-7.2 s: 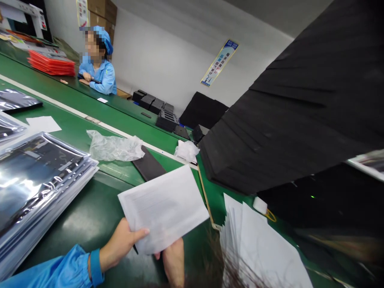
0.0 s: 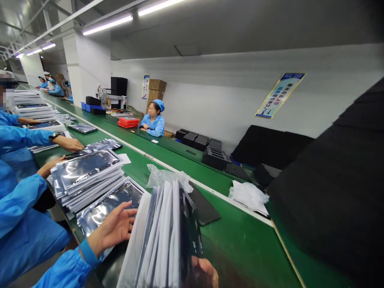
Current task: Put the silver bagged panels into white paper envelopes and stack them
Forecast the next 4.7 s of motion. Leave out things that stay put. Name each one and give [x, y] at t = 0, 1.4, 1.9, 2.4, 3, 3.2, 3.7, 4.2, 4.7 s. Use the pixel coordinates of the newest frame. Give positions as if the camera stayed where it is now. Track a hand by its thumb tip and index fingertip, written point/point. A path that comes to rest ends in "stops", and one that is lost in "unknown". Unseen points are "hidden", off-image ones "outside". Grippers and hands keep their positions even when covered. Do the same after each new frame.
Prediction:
stack of silver bagged panels: hidden [157, 287] [172, 246] [169, 192] [173, 195] [170, 192] stops

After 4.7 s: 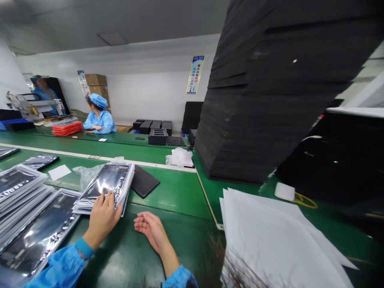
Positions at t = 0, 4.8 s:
left hand: [119, 204]/[117, 194] [137, 218]/[131, 228]
right hand: [143, 212]/[139, 216] [182, 210]/[184, 210]

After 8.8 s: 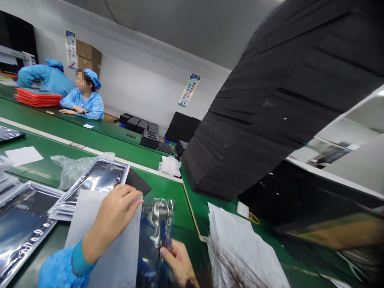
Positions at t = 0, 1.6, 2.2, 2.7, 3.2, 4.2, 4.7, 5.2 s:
silver bagged panel: hidden [167, 237] [161, 251] [164, 256] [179, 235] [191, 236] [188, 228] [180, 249]
white paper envelope: [108, 244] [150, 217] [128, 257] [137, 258] [168, 199] [173, 216] [158, 210] [139, 256]
left hand: [140, 198]/[142, 198] [153, 209]/[151, 214] [145, 218]/[137, 221] [161, 221]/[159, 225] [165, 221]/[168, 221] [168, 246]/[168, 259] [163, 242]/[169, 243] [150, 231]/[139, 232]

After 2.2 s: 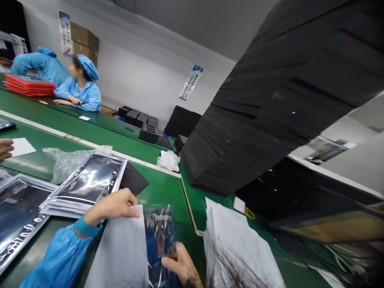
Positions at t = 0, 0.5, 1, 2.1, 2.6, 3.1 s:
silver bagged panel: [157, 246] [160, 251] [176, 231] [188, 231] [185, 224] [176, 245]
white paper envelope: [122, 254] [132, 255] [166, 196] [170, 212] [155, 206] [133, 254]
left hand: [141, 214]/[133, 217] [158, 217]/[155, 221] [161, 218]/[165, 219] [164, 242]/[164, 254] [159, 241]/[165, 242] [146, 229]/[135, 229]
right hand: [164, 258]/[163, 247] [158, 266]/[157, 255] [175, 228]/[173, 225] [173, 227]/[175, 221] [165, 232]/[165, 230] [168, 267]/[167, 254]

